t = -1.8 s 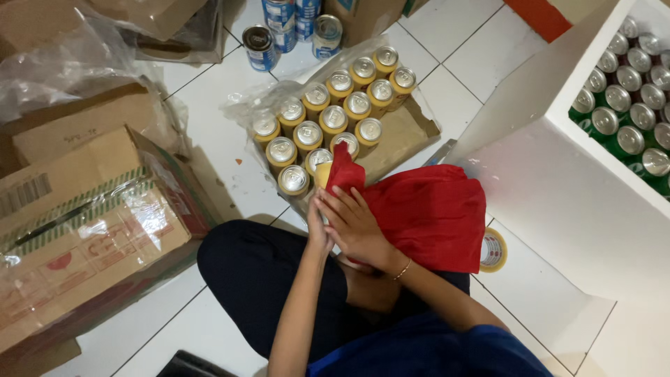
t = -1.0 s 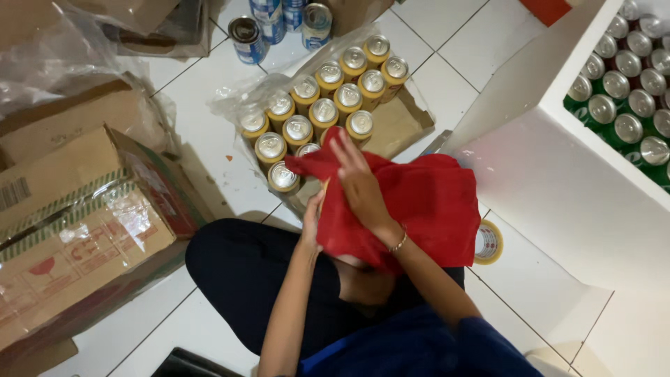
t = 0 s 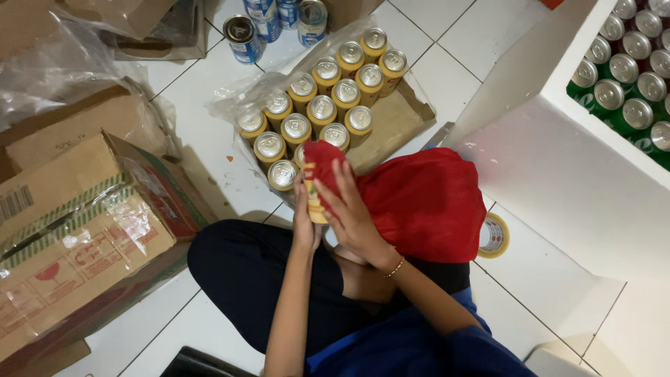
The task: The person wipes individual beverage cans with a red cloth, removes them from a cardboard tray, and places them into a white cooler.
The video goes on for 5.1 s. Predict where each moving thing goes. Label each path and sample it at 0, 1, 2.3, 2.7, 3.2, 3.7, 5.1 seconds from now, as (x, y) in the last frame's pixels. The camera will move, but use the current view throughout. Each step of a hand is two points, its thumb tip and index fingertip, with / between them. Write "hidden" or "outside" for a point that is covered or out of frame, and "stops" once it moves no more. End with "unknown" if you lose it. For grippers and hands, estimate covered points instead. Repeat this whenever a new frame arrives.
yellow beverage can: (316, 191) (315, 195) (311, 200) (303, 188) (305, 191) (286, 185) (295, 184)
left hand: (304, 188)/(304, 172) (309, 190)/(300, 171) (286, 186)/(307, 172) (285, 182)/(304, 175) (305, 188)/(289, 172) (274, 183)/(291, 173) (304, 183)/(288, 173)
right hand: (325, 212)/(316, 184) (334, 177)/(318, 178) (324, 190)/(318, 160) (327, 226)/(322, 198) (328, 194)/(322, 181) (357, 209)/(360, 197) (327, 226)/(326, 205)

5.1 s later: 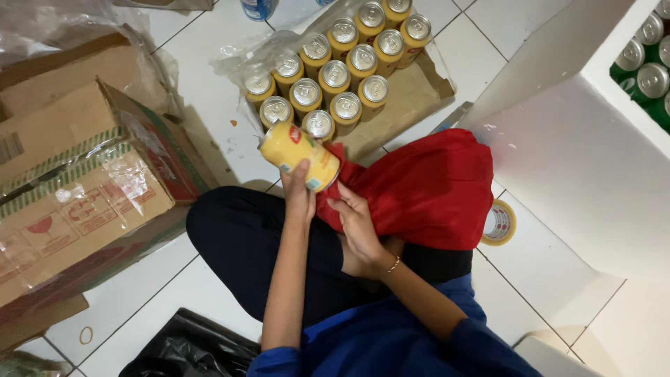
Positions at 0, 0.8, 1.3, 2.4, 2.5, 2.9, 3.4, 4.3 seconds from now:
red cloth: (417, 192) (419, 189) (424, 190) (426, 191) (425, 191) (428, 190) (426, 190) (439, 192)
yellow beverage can: (299, 156) (309, 158) (306, 158) (304, 156) (305, 155) (304, 157) (304, 156) (314, 167)
left hand: (309, 156)/(293, 144) (337, 168)/(303, 146) (329, 167)/(295, 147) (314, 168)/(297, 145) (313, 168)/(299, 143) (312, 168)/(299, 143) (312, 168)/(300, 143) (296, 169)/(321, 155)
right hand: (330, 202)/(330, 180) (332, 206)/(331, 184) (335, 199)/(332, 180) (340, 201)/(334, 197) (341, 201)/(338, 190) (342, 200)/(337, 198) (341, 202)/(339, 195) (404, 242)/(383, 223)

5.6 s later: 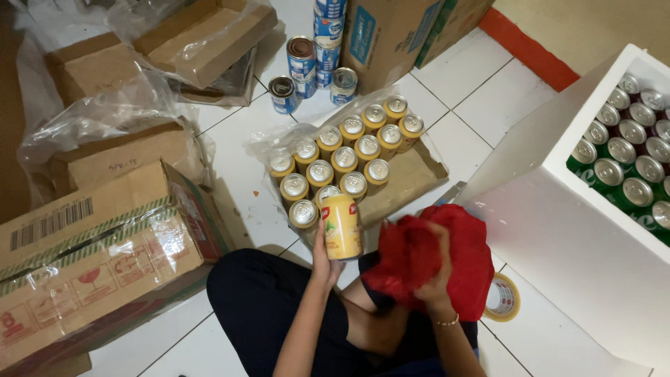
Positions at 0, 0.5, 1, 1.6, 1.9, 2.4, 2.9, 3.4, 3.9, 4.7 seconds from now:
red cloth: (431, 260) (425, 258) (419, 259) (423, 258) (414, 260) (417, 259) (411, 258) (418, 260) stops
yellow beverage can: (341, 226) (352, 249) (355, 223) (342, 235) (342, 226) (326, 230) (320, 228) (316, 233) (311, 230) (307, 230)
left hand: (322, 223)/(341, 218) (343, 233)/(358, 231) (345, 240)/(342, 227) (323, 230)/(343, 227) (326, 221)/(346, 221) (307, 219)/(336, 219) (312, 223)/(335, 217) (316, 237)/(313, 216) (301, 227)/(315, 213) (298, 233)/(307, 218)
right hand: (401, 277)/(422, 230) (376, 243)/(374, 206) (349, 285)/(339, 259) (367, 248)/(369, 229) (338, 277)/(340, 246) (348, 251)/(345, 234) (332, 259)/(340, 225) (349, 249)/(340, 249) (349, 277)/(337, 264) (348, 297)/(340, 272)

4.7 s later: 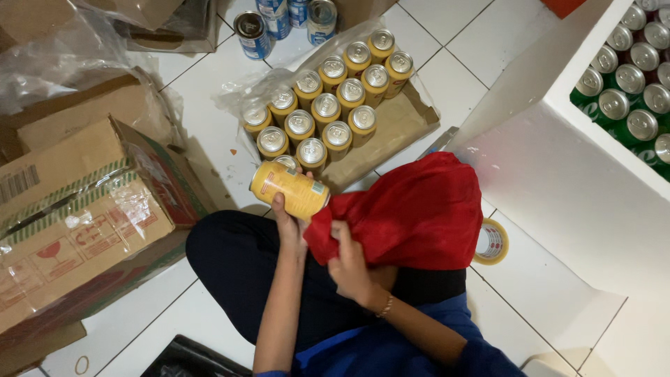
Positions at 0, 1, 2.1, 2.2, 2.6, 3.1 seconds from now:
yellow beverage can: (290, 190) (332, 203) (366, 198) (374, 191) (409, 101) (391, 104)
left hand: (280, 193)/(289, 177) (348, 223)/(338, 184) (367, 225)/(353, 181) (372, 224)/(355, 175) (358, 225)/(349, 194) (355, 225)/(349, 198)
right hand: (337, 255)/(327, 231) (359, 212)/(353, 199) (355, 230)/(367, 186) (369, 216)/(379, 173) (395, 122)/(420, 87) (374, 130)/(381, 91)

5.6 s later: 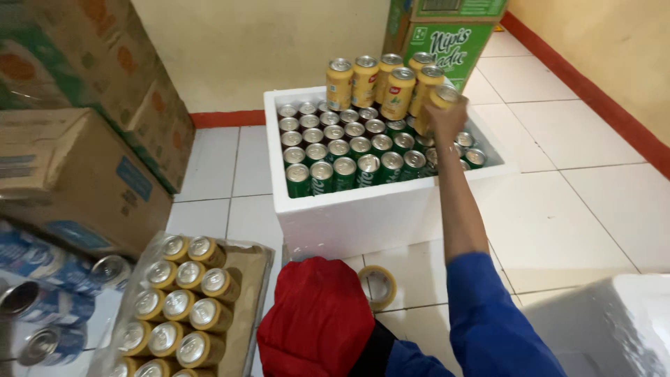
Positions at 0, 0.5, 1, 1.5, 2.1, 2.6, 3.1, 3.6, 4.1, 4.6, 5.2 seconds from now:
red cloth: (316, 317) (316, 317) (316, 317) (318, 333) (299, 341) (303, 337) (298, 344) (296, 347) (292, 345) (285, 349) (283, 348)
yellow beverage can: (437, 109) (326, 251) outside outside outside outside outside outside outside outside outside
right hand: (419, 102)/(463, 94) (326, 265)/(323, 232) outside outside outside outside/(225, 372) outside outside outside outside outside

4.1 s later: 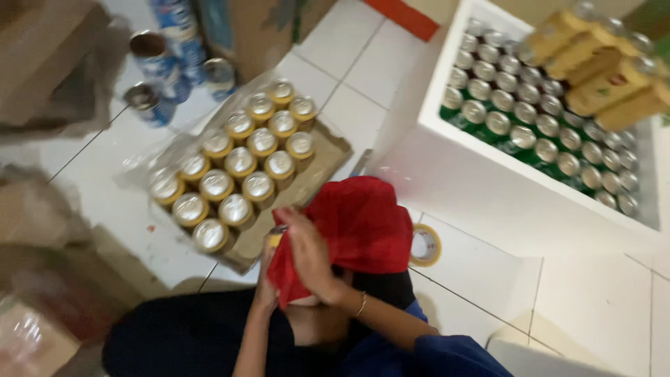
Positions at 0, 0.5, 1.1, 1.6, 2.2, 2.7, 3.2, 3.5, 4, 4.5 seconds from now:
yellow beverage can: (275, 243) (250, 244) (242, 250) (247, 246) (258, 252) (275, 259) (253, 248) (252, 244) (260, 253) (257, 249)
left hand: (274, 250)/(278, 234) (241, 254)/(255, 234) (240, 253)/(260, 237) (235, 258)/(261, 256) (239, 247)/(267, 236) (269, 254)/(271, 237) (228, 249)/(252, 234) (231, 248)/(253, 233) (243, 247)/(260, 235) (240, 246)/(245, 229)
right hand: (292, 238)/(279, 221) (264, 248)/(250, 229) (268, 258)/(253, 250) (267, 281)/(254, 273) (275, 262)/(258, 253) (304, 225)/(281, 223) (305, 238)/(305, 214) (255, 276)/(234, 268) (276, 239)/(265, 234) (256, 268)/(243, 245)

